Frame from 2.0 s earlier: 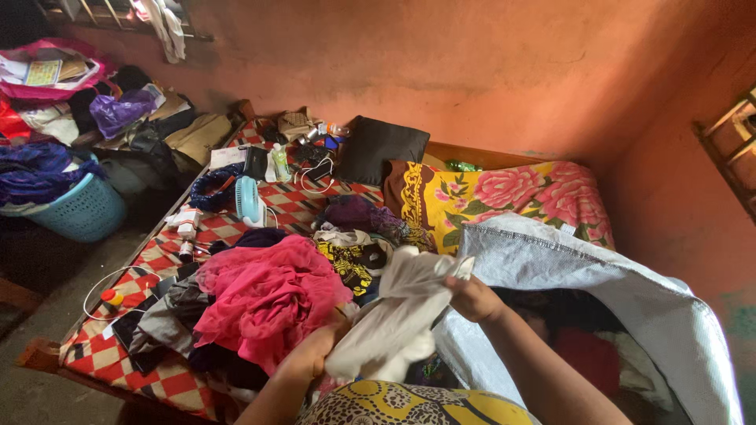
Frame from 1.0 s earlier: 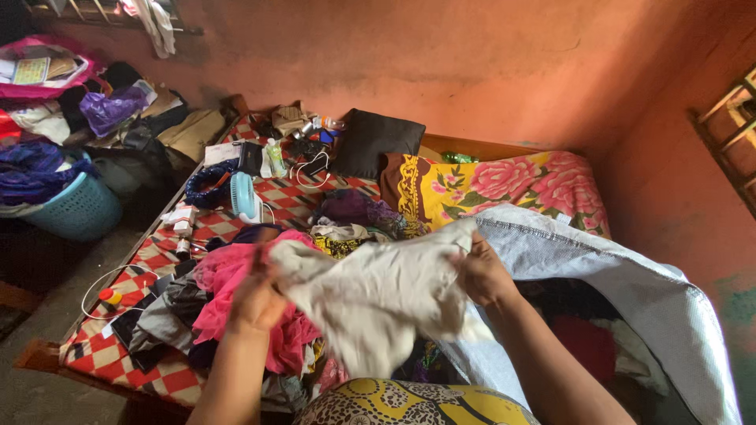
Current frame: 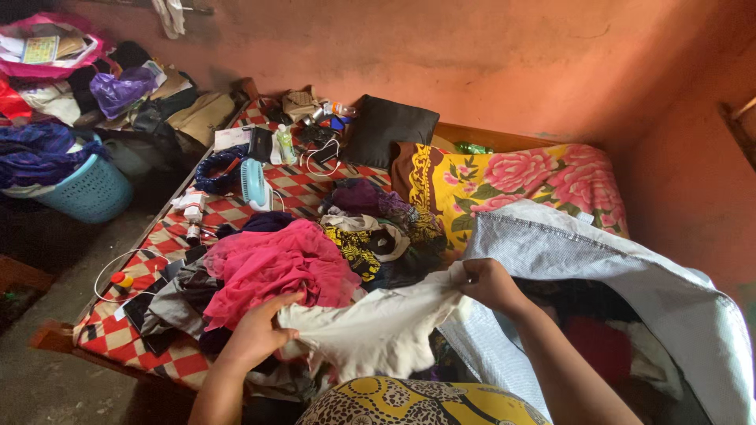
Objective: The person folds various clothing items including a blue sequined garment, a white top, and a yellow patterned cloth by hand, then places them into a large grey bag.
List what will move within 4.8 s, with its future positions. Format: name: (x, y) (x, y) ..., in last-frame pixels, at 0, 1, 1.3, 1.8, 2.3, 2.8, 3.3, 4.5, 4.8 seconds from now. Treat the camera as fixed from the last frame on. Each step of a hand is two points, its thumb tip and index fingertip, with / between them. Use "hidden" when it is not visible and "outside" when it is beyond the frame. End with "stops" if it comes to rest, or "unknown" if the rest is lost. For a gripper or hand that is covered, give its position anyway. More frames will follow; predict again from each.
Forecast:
white top: (372, 328) (386, 260) (374, 253) (379, 294) (379, 275) (390, 287) (385, 294) (368, 272) (361, 246)
left hand: (298, 334)/(302, 299) (321, 237)/(323, 235) (379, 292)/(368, 249) (349, 283)/(358, 259) (311, 254)/(321, 253) (336, 273)/(338, 262) (393, 315)/(376, 258) (331, 245)/(357, 240) (333, 239)/(368, 226)
right hand: (461, 290)/(455, 281) (434, 211)/(436, 205) (390, 287)/(380, 280) (407, 271)/(418, 226) (419, 250)/(407, 237) (407, 245)/(398, 241) (404, 274)/(383, 259) (397, 270)/(409, 247) (377, 297)/(393, 251)

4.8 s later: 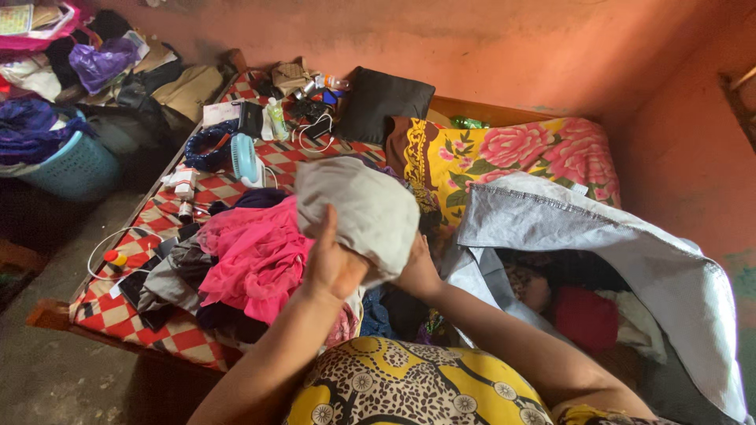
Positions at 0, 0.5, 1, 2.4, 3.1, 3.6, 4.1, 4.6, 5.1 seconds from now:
white top: (358, 216) (370, 220) (332, 223) (407, 274) (388, 275) (401, 245) (396, 265) (434, 273) (463, 288)
left hand: (330, 207)/(364, 196) (342, 237)/(363, 223) (325, 233)/(342, 217) (379, 261)/(369, 234) (368, 247)/(389, 244) (362, 236)/(325, 209) (388, 254)/(367, 210) (449, 301)/(449, 249) (462, 289)/(458, 273)
right hand: (374, 266)/(390, 222) (412, 213)/(392, 201) (402, 245)/(393, 229) (456, 240)/(408, 241) (434, 241)/(395, 242) (418, 254)/(413, 232) (408, 278)/(400, 252) (440, 289)/(434, 260) (526, 301)/(501, 268)

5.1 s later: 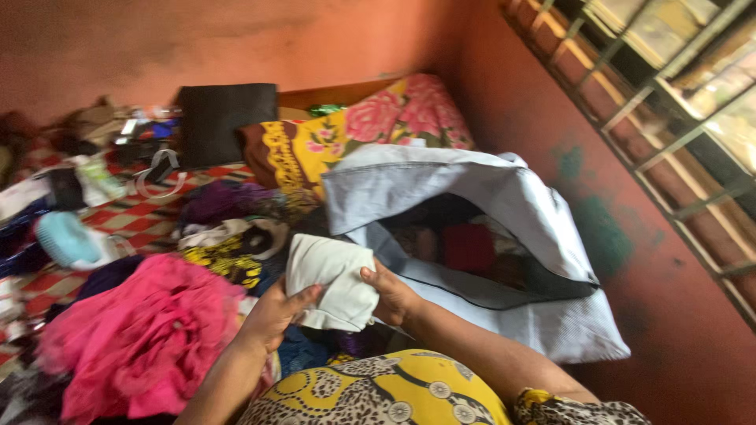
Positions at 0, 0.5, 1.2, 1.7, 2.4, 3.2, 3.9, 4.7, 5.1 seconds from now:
white top: (331, 282) (415, 277) (438, 233) stops
cream ribbed leggings: (230, 230) (230, 230) (230, 230) (230, 230) (230, 230) (230, 230) (230, 230) (227, 243) (244, 270)
yellow and black patterned cloth: (224, 261) (224, 261) (224, 261) (224, 261) (224, 261) (225, 260) (213, 297) (209, 284) (209, 284)
left hand: (314, 290)/(315, 272) (372, 265)/(380, 264) (412, 285)/(411, 285) (333, 308)/(338, 310) (217, 356)/(232, 352) (259, 250)/(256, 247) (220, 354)/(221, 354) (242, 273)/(246, 270) (228, 324)/(239, 308)
right hand: (363, 276)/(344, 252) (446, 270)/(425, 284) (459, 246)/(443, 254) (449, 269)/(443, 277) (325, 263)/(318, 268) (299, 281)/(294, 288) (269, 291)/(265, 299) (280, 294)/(278, 299) (243, 327)/(235, 316)

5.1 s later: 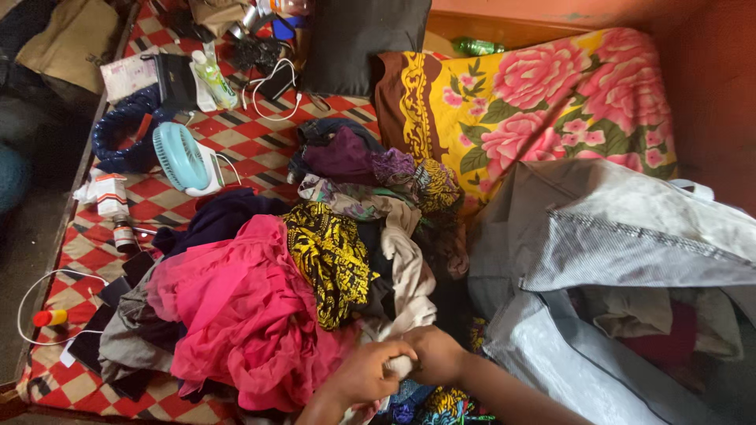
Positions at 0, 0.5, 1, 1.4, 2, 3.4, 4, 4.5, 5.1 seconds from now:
cream ribbed leggings: (408, 289) (389, 357) (391, 293) (439, 334) outside (476, 419) outside outside outside
left hand: (398, 379)/(412, 360) (347, 418)/(335, 398) (246, 375)/(214, 342) outside unknown
right hand: (400, 369)/(390, 348) (443, 404)/(437, 385) (532, 281)/(556, 218) (703, 378)/(725, 344) outside (682, 388)/outside outside outside unknown

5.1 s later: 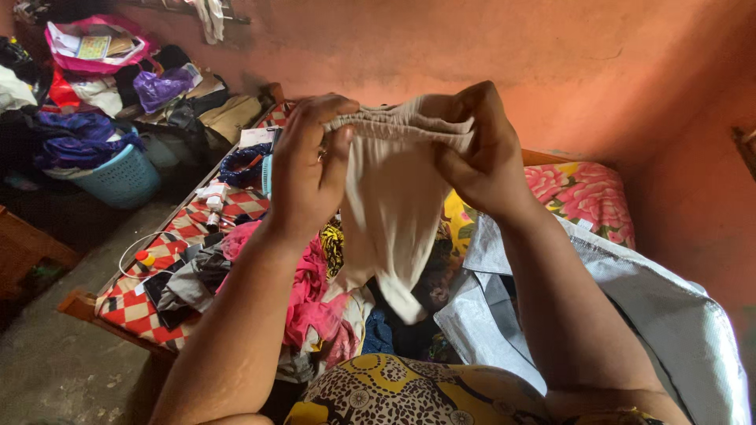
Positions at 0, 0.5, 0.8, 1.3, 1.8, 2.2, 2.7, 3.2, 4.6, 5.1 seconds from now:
cream ribbed leggings: (392, 189) (418, 229) (416, 228) (414, 245) (394, 280) (403, 272) (382, 274) (400, 270) (346, 231) (325, 203)
left hand: (344, 127)/(345, 109) (394, 260)/(411, 229) (419, 279)/(427, 210) (383, 222)/(405, 220) (348, 208)/(378, 226) (366, 253)/(374, 251) (349, 233)/(367, 229) (367, 260)/(374, 252) (315, 207)/(313, 202) (290, 219)/(289, 208)
right hand: (445, 142)/(456, 118) (433, 185)/(440, 138) (437, 170)/(448, 139) (446, 189)/(440, 162) (422, 248)/(396, 242) (445, 225)/(422, 230) (413, 281)/(399, 264) (417, 243)/(416, 239) (382, 214)/(394, 206) (365, 220)/(361, 210)

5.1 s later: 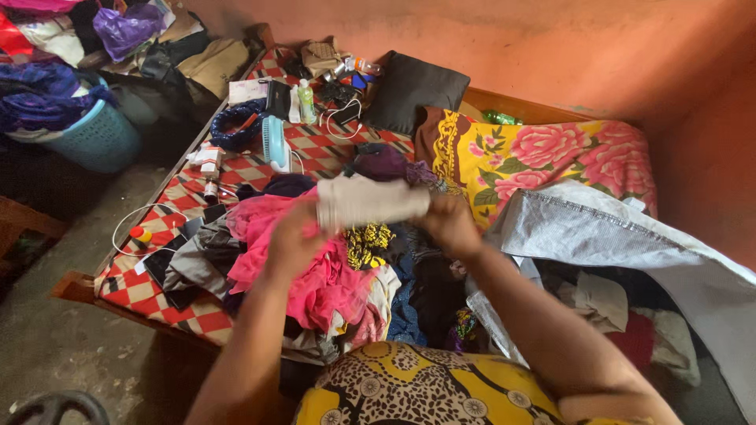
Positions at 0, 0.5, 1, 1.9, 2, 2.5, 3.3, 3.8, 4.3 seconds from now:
cream ribbed leggings: (371, 203) (366, 289) (362, 291) (356, 284) (357, 286) (357, 279) (361, 292) (394, 301) (422, 317)
left hand: (334, 227)/(332, 212) (356, 355)/(359, 346) (345, 336)/(344, 336) (346, 291)/(327, 285) (347, 291)/(337, 286) (341, 291)/(331, 294) (338, 280)/(342, 276) (366, 279)/(378, 284) (380, 297)/(379, 294)
right hand: (414, 220)/(409, 208) (410, 331)/(410, 329) (401, 317)/(400, 317) (392, 307)/(390, 307) (392, 309)/(391, 311) (400, 308)/(397, 311) (402, 345)/(396, 288) (405, 305)/(399, 288) (434, 290)/(421, 296)

